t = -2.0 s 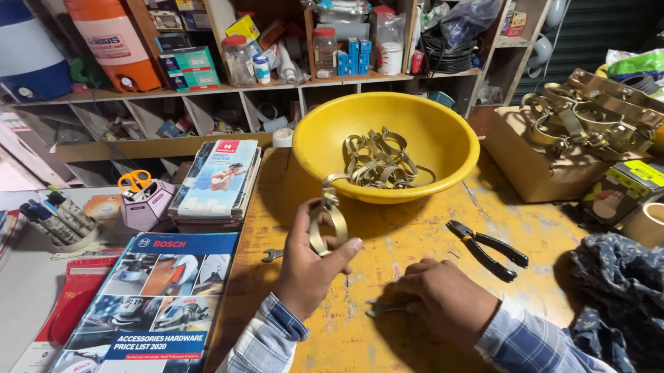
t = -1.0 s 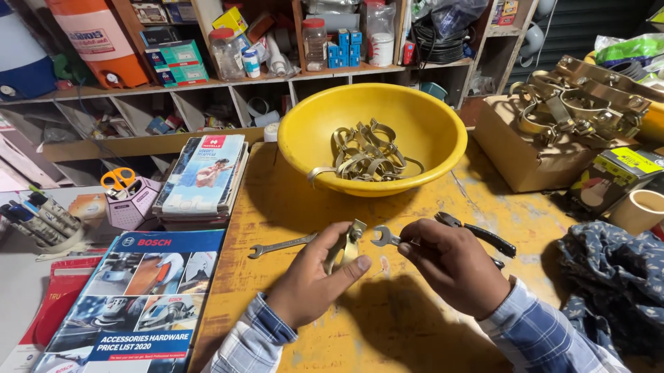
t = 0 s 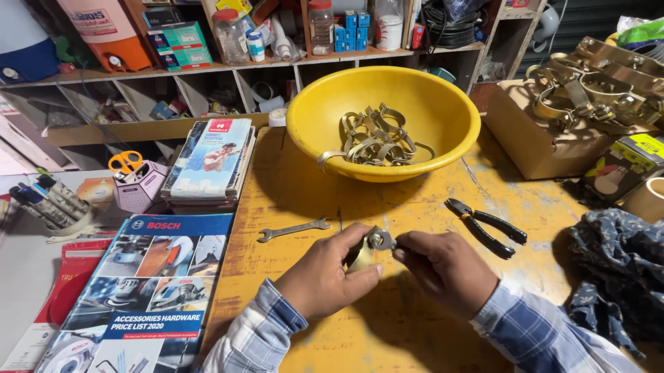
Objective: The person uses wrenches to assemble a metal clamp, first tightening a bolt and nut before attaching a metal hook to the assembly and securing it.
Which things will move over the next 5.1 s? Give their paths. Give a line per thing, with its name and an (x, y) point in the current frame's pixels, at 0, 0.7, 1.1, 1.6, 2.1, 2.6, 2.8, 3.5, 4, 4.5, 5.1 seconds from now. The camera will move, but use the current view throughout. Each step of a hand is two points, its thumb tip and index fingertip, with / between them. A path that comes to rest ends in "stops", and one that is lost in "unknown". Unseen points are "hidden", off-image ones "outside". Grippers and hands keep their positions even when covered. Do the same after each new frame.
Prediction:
brass pipe clamp with hook: (362, 255) (392, 297) (397, 303) (385, 287) (378, 288) (386, 314) (377, 291) (374, 269) (368, 254) (379, 263) (383, 264)
short steel open-end wrench: (402, 247) (431, 300) (439, 304) (466, 288) (425, 290) (428, 310) (415, 279) (422, 266) (436, 289) (417, 275) (417, 276)
left hand: (379, 271)/(376, 243) (401, 310)/(397, 276) (402, 320)/(405, 280) (394, 303)/(390, 267) (392, 305)/(389, 264) (386, 335)/(401, 303) (393, 305)/(392, 271) (388, 287)/(376, 242) (381, 268)/(365, 230) (389, 284)/(380, 238) (393, 285)/(381, 240)
right hand: (398, 255)/(398, 249) (434, 311)/(432, 316) (440, 312)/(444, 318) (468, 307)/(471, 307) (429, 305)/(425, 313) (438, 313)/(433, 308) (434, 293)/(425, 285) (423, 281)/(428, 282) (428, 295)/(437, 286) (432, 279)/(419, 285) (428, 277)/(414, 283)

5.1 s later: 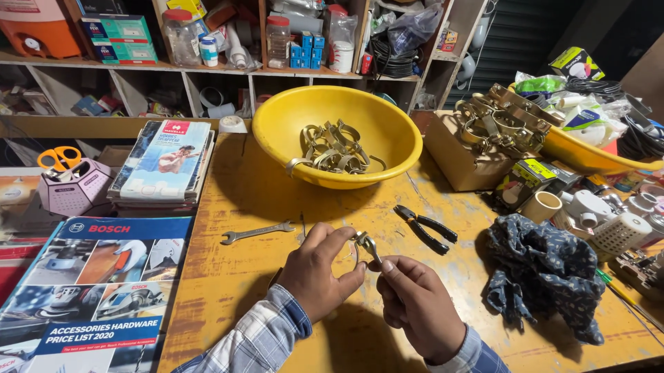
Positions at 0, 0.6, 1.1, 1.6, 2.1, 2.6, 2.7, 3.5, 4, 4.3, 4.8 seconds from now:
brass pipe clamp with hook: (353, 253) (354, 256) (354, 257) (357, 257) (357, 256) (342, 243) (345, 245) (355, 257) (358, 252) (355, 249) (361, 255)
short steel open-end wrench: (380, 263) (379, 262) (379, 263) (393, 259) (393, 257) (395, 256) (391, 263) (381, 262) (383, 261) (392, 263) (387, 265)
left hand: (362, 270)/(351, 232) (365, 271)/(356, 231) (364, 276)/(356, 236) (368, 279)/(357, 231) (369, 274)/(357, 232) (356, 258)/(343, 219) (358, 261)/(345, 222) (367, 273)/(356, 231) (374, 271)/(354, 227) (371, 266)/(353, 224) (373, 271)/(364, 230)
right hand: (389, 264)/(377, 269) (389, 267)/(377, 270) (384, 268)/(377, 272) (392, 260)/(391, 276) (392, 260)/(398, 276) (400, 275)/(389, 258) (393, 275)/(390, 263) (385, 271)/(385, 260) (381, 269)/(375, 266) (398, 267)/(396, 272) (403, 269)/(389, 276)

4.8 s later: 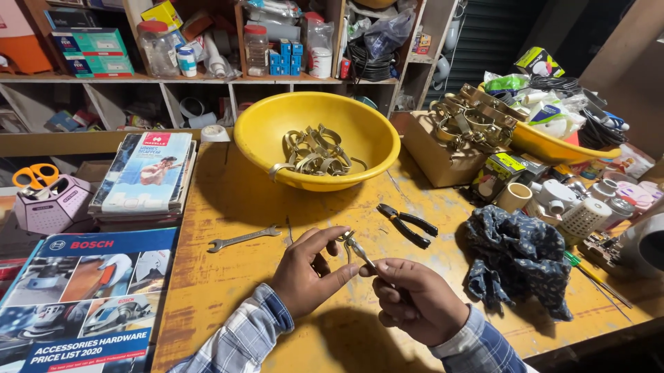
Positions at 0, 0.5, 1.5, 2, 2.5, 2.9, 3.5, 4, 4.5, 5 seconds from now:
brass pipe clamp with hook: (343, 255) (347, 256) (337, 246) (327, 241) (324, 239) (326, 242) (327, 242) (329, 245) (315, 233) (314, 233)
short steel open-end wrench: (369, 263) (375, 266) (392, 257) (356, 225) (358, 217) (350, 225) (358, 222) (349, 228) (353, 227) (346, 236)
left hand: (356, 270)/(346, 230) (358, 276)/(354, 233) (349, 261)/(337, 224) (333, 258)/(327, 220) (334, 252)/(324, 220) (334, 256)/(327, 223) (335, 258)/(330, 222) (336, 258)/(329, 228) (327, 242)/(318, 214) (328, 241)/(319, 218)
right hand: (384, 266)/(371, 273) (389, 267)/(373, 274) (379, 262)/(374, 268) (342, 234)/(338, 230) (350, 224)/(342, 227) (338, 234)/(338, 241) (338, 236)/(336, 235) (337, 240)/(332, 245) (356, 226)/(353, 237) (342, 241)/(339, 249)

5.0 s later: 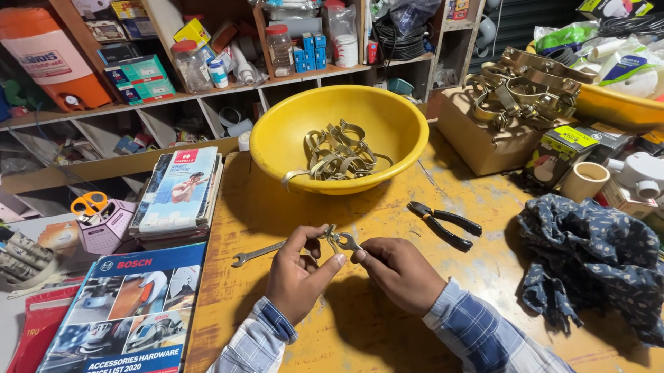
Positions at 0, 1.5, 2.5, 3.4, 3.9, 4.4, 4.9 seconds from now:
brass pipe clamp with hook: (328, 249) (336, 282) (323, 301) (323, 301) (323, 301) (324, 290) (327, 292)
short steel open-end wrench: (362, 251) (379, 240) (381, 237) (384, 205) (388, 211) (383, 235) (376, 251)
long steel open-end wrench: (266, 251) (266, 251) (333, 234) (350, 233) (352, 230) (362, 251) (356, 265)
left hand: (340, 259)/(331, 233) (345, 295)/(335, 270) (331, 237)/(332, 237) (342, 253)/(345, 253) (331, 276)/(323, 255) (328, 310)/(323, 272) (333, 312)/(325, 274)
right hand: (357, 257)/(357, 264) (376, 247)/(381, 245) (363, 253)/(358, 245) (354, 213)/(362, 221) (359, 221)/(355, 222) (364, 254)/(354, 254) (357, 273)/(348, 268)

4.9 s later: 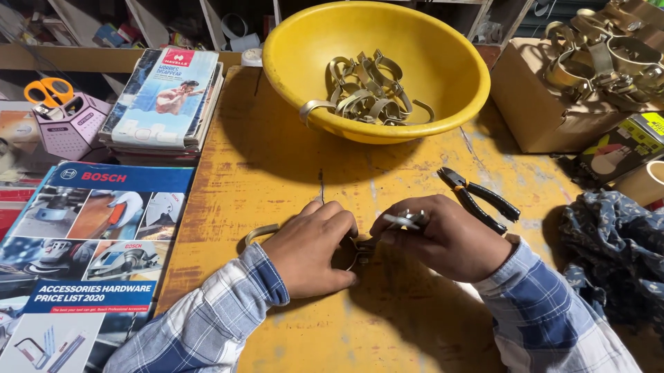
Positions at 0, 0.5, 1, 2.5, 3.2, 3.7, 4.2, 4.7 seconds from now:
short steel open-end wrench: (418, 220) (416, 211) (418, 214) (434, 234) (441, 221) (430, 224) (445, 217) (442, 221)
long steel open-end wrench: (386, 230) (384, 228) (386, 230) (389, 243) (398, 234) stops
left hand: (348, 278)/(344, 234) (348, 270)/(343, 235) (350, 270)/(354, 229) (355, 270)/(346, 241) stops
right hand: (389, 241)/(378, 233) (390, 237)/(377, 229) (390, 238)/(380, 232) (405, 252)/(393, 244) (408, 235)/(412, 241) (404, 235)/(406, 232) (413, 229)/(415, 234) (413, 232)/(414, 235)

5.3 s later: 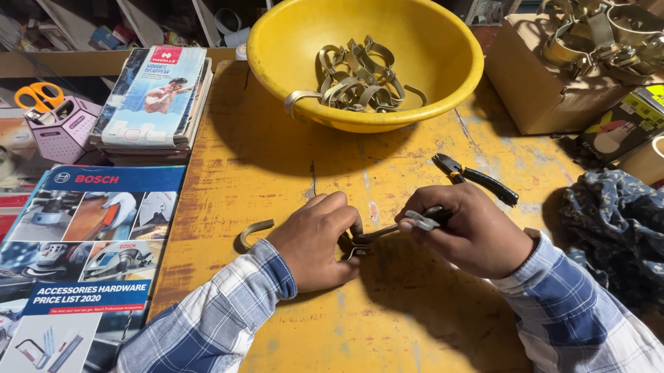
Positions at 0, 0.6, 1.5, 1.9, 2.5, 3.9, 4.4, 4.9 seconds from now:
brass pipe clamp with hook: (345, 245) (347, 245) (346, 250) (347, 250) (347, 251) (354, 251) (352, 246) (350, 257)
short steel open-end wrench: (436, 214) (478, 194) (422, 186) (404, 187) (383, 214) (405, 216) (398, 208) (458, 166)
long steel open-end wrench: (392, 229) (420, 208) (403, 215) (379, 214) (361, 228) (381, 232) (377, 225) (370, 227)
left hand: (356, 263)/(348, 237) (353, 264)/(347, 236) (350, 267)/(347, 231) (343, 261)/(352, 218) (353, 259)/(352, 225) (350, 272)/(353, 237) (361, 253)/(375, 239) (371, 242)/(363, 235)
right hand: (408, 230)/(410, 229) (436, 208)/(431, 208) (402, 211)/(411, 185) (380, 208)/(390, 188) (361, 226)/(375, 220) (390, 234)/(387, 227) (389, 229)/(383, 223) (457, 191)/(463, 167)

